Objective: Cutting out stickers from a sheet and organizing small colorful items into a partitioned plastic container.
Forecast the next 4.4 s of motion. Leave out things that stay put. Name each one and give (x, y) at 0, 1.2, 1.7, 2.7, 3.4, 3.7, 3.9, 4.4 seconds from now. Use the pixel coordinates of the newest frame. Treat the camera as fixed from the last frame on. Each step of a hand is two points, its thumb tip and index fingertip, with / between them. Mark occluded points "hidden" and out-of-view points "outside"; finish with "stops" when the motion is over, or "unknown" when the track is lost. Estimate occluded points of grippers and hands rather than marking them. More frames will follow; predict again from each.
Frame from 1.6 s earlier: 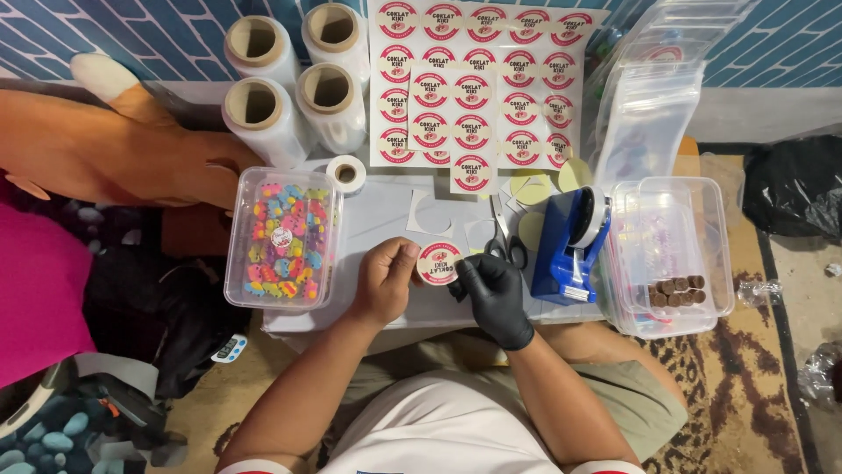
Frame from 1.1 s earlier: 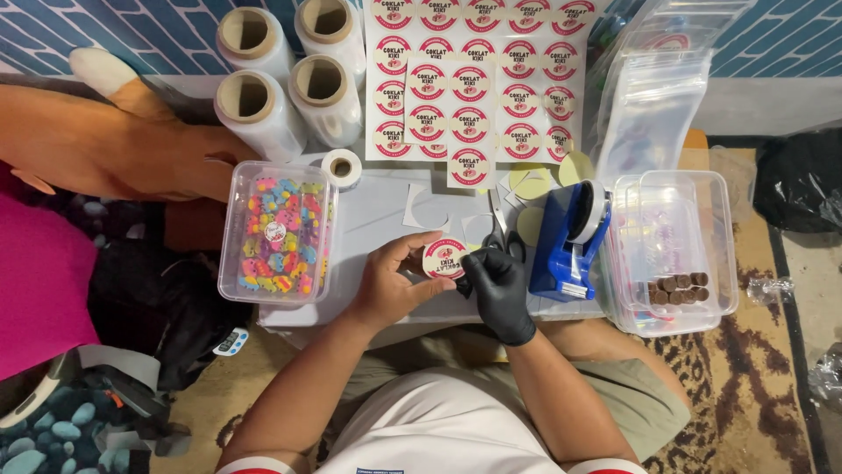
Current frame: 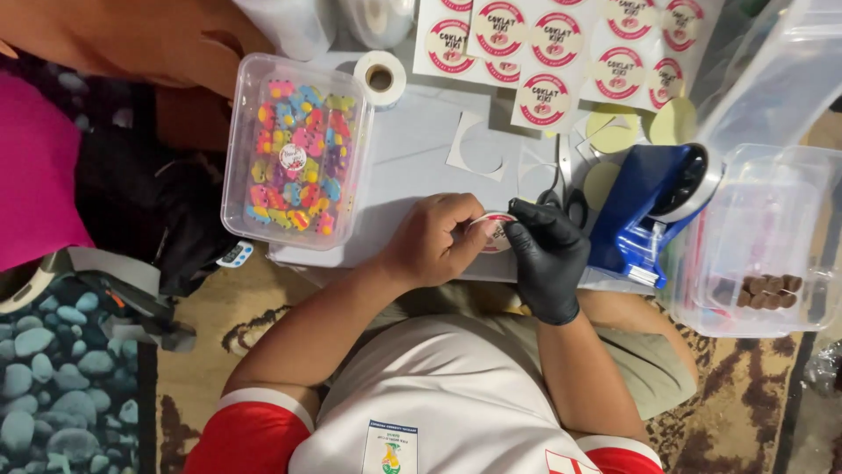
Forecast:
round Coklat Kiki sticker: (493, 233) (483, 215) (492, 226) (490, 236) (494, 232) (491, 230) (496, 245) (493, 227)
left hand: (489, 221)/(479, 230) (467, 196)/(458, 218) (482, 207)/(469, 230) (482, 219)/(464, 240) (451, 193)/(458, 220) (480, 212)/(465, 233) (492, 226)/(476, 246) (482, 211)/(468, 232)
right hand: (507, 223)/(518, 210) (523, 208)/(515, 224) (533, 206)/(508, 227) (507, 219)/(506, 245) (521, 215)/(512, 239) (515, 218)/(506, 245) (508, 219)/(510, 233) (510, 214)/(511, 230)

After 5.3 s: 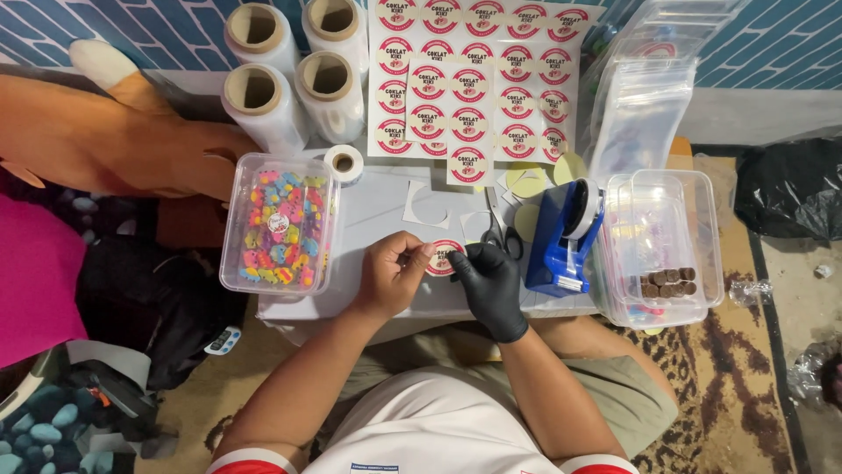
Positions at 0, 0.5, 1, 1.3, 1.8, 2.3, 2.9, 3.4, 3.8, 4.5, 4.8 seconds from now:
round Coklat Kiki sticker: (443, 258) (433, 244) (451, 246) (481, 132) hidden hidden hidden hidden hidden hidden hidden
clear container of brown chocolates: (664, 244) (664, 244) (664, 244) (664, 244) (664, 244) (664, 244) (665, 230) (472, 264) (455, 239) (448, 236) (448, 236)
left hand: (429, 245)/(423, 264) (421, 242)/(415, 259) (414, 238)/(415, 256) (425, 246)/(409, 255) (424, 242)/(409, 249) (431, 247)/(413, 250) (424, 243)/(410, 252) (407, 243)/(414, 233) (388, 240)/(397, 222) (394, 244)/(377, 205) (388, 252)/(374, 207)
right hand: (450, 252)/(456, 258) (460, 251)/(473, 258) (471, 249)/(481, 245) (503, 116)/(502, 118) (505, 99)/(504, 92) (718, 244)/(748, 231) (730, 228)/(741, 221) (498, 224)/(489, 224) (484, 208)/(483, 187) (701, 272)/(744, 252) (675, 283)/(720, 269)

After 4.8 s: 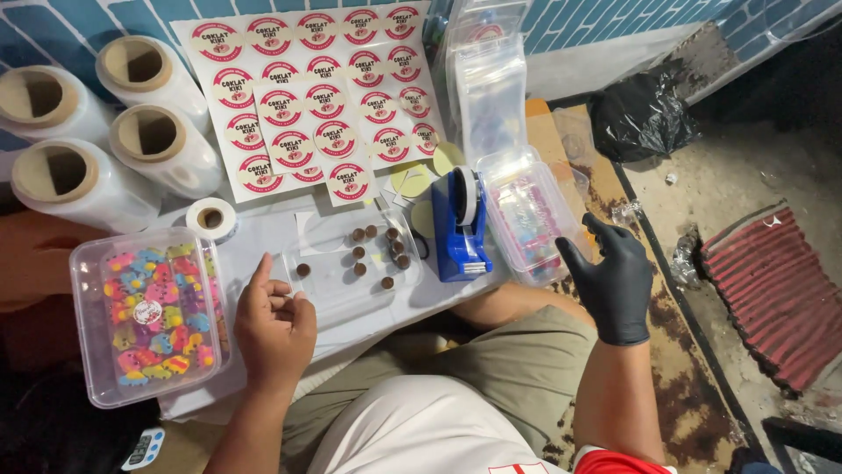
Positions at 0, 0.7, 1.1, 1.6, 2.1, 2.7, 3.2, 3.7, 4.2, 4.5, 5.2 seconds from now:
clear container of brown chocolates: (353, 261) (353, 261) (348, 267) (357, 260) (346, 277) (341, 309) (344, 293) (347, 289) (352, 290) stops
clear plastic lid: hidden (571, 205) (352, 257) (362, 253) (347, 272) (336, 310) (340, 294) (344, 289) (342, 293) (338, 301) (347, 297)
left hand: (294, 298)/(264, 259) (296, 297)/(266, 258) (255, 301)/(260, 260) (311, 297)/(280, 261) (296, 301)/(274, 273) (317, 338)/(270, 296) (345, 336)/(317, 317) (332, 335)/(319, 322) (306, 333)/(290, 311) (307, 341)/(288, 318) (322, 347)/(309, 318)
right hand: (560, 242)/(589, 218) (583, 245)/(585, 238) (411, 292)/(401, 282) (401, 293)/(390, 270) (388, 309)/(390, 295) (400, 324)/(400, 303) (391, 320)/(395, 291) (394, 326)/(394, 317) (392, 318)/(386, 310) (396, 325)/(391, 310) (399, 326)/(392, 315)

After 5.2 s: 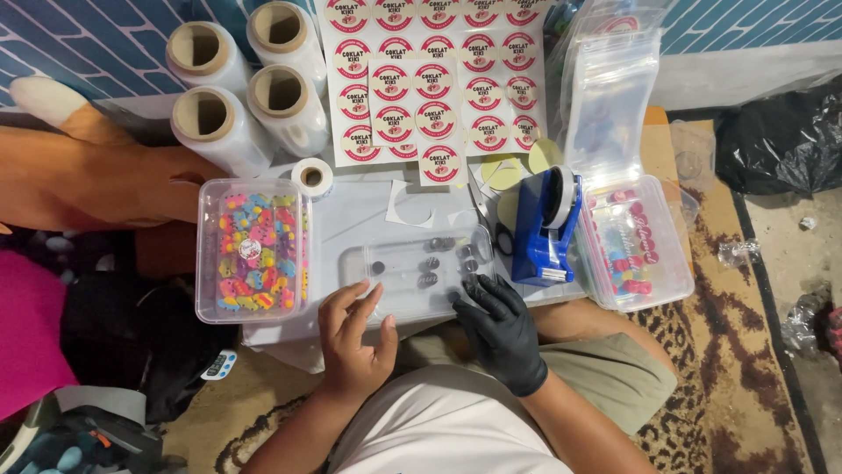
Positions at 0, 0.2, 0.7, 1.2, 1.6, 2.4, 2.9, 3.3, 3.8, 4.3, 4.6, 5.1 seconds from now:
clear container of red candies: (635, 244) (635, 244) (635, 244) (635, 244) (635, 244) (635, 242) (644, 239) (632, 239) (645, 240) (411, 260) (411, 252) (404, 255)
left hand: (387, 317)/(380, 287) (365, 305)/(367, 277) (410, 284)/(421, 235) (416, 286)/(416, 224) (414, 294)/(420, 227) (429, 309)/(391, 243) (426, 308)/(391, 248) (419, 304)/(381, 247) (417, 303)/(373, 246) (364, 293)/(349, 239) (366, 291)/(346, 242) (372, 306)/(363, 277)
right hand: (461, 314)/(457, 302) (460, 314)/(452, 301) (442, 306)/(442, 290) (426, 286)/(434, 232) (431, 303)/(435, 258) (600, 292)/(681, 242) (612, 292)/(700, 242) (616, 290)/(695, 241) (610, 293)/(705, 239) (456, 315)/(430, 231) (463, 295)/(420, 230) (454, 247)/(473, 209)

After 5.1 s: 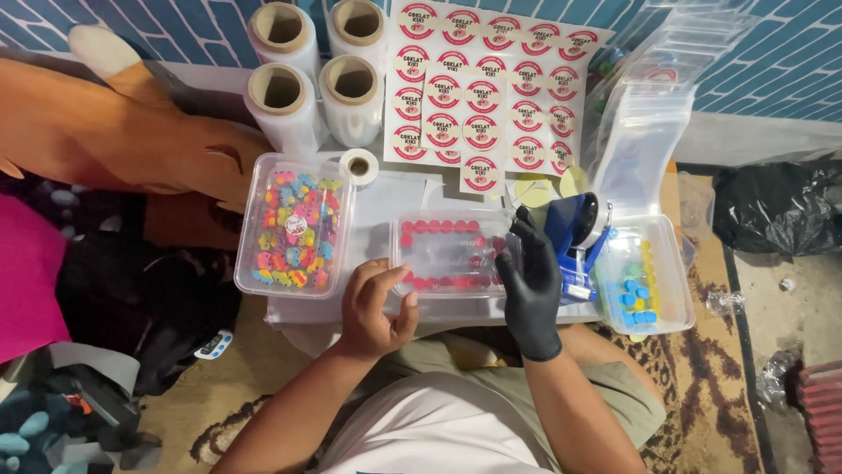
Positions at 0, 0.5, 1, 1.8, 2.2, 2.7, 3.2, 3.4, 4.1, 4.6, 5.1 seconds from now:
clear container of red candies: (451, 254) (463, 249) (466, 251) (470, 257) (471, 260) (479, 261) (482, 261) (482, 261) (482, 261) (460, 263) (464, 263)
left hand: (412, 298)/(407, 270) (415, 289)/(414, 258) (399, 272)/(408, 240) (440, 287)/(417, 237) (434, 290)/(419, 236) (494, 305)/(463, 215) (487, 305)/(463, 216) (475, 306)/(463, 215) (481, 294)/(462, 222) (415, 283)/(386, 234) (422, 285)/(392, 234)
right hand: (497, 253)/(520, 221) (510, 255)/(533, 224) (526, 262)/(519, 230) (509, 282)/(529, 238) (507, 283)/(533, 237) (502, 284)/(534, 237) (500, 287)/(536, 239) (484, 285)/(513, 231) (677, 315)/(707, 298) (693, 317)/(686, 305) (682, 314)/(681, 302)

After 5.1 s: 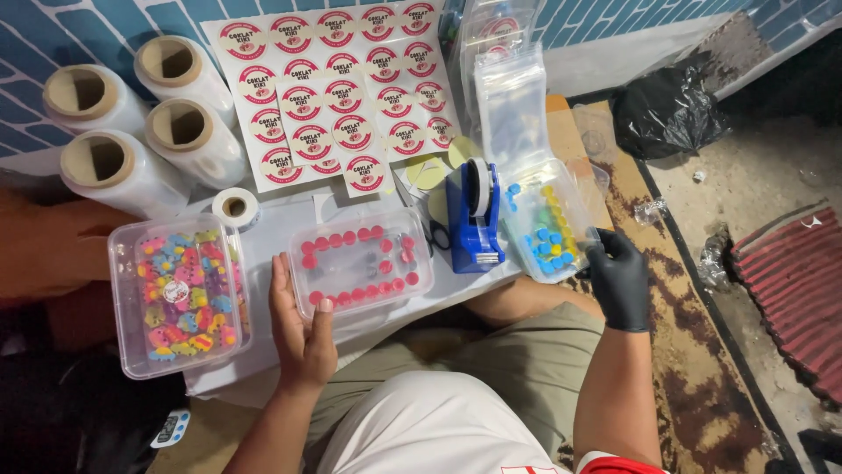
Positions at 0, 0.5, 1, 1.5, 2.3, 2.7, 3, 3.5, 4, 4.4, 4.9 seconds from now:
clear container of red candies: (360, 266) (359, 265) (356, 265) hidden hidden hidden (424, 283) (494, 281) (596, 253) (578, 244) (561, 224)
stacked clear containers of blue, yellow and green candies: (547, 221) (554, 210) (586, 196) (379, 259) (365, 250) (374, 266) (431, 260) (501, 256) (621, 232) (601, 226) (582, 211)
left hand: (322, 303)/(276, 263) (319, 307)/(274, 264) (316, 309)/(271, 265) (283, 340)/(266, 266) (288, 322)/(269, 258) (278, 347)/(288, 266) (330, 330)/(334, 248) (395, 319)/(398, 237) (317, 253)/(319, 221) (318, 260)/(324, 230) (315, 266)/(323, 234)
right hand: (586, 243)/(584, 230) (587, 241)/(591, 211) (620, 221)/(626, 194) (423, 213)/(396, 192) (431, 225)/(410, 217) (507, 239)/(491, 227) (533, 248)/(517, 232) (561, 286)/(551, 267) (596, 264)/(587, 238) (624, 271)/(621, 240) (607, 267)/(611, 246)

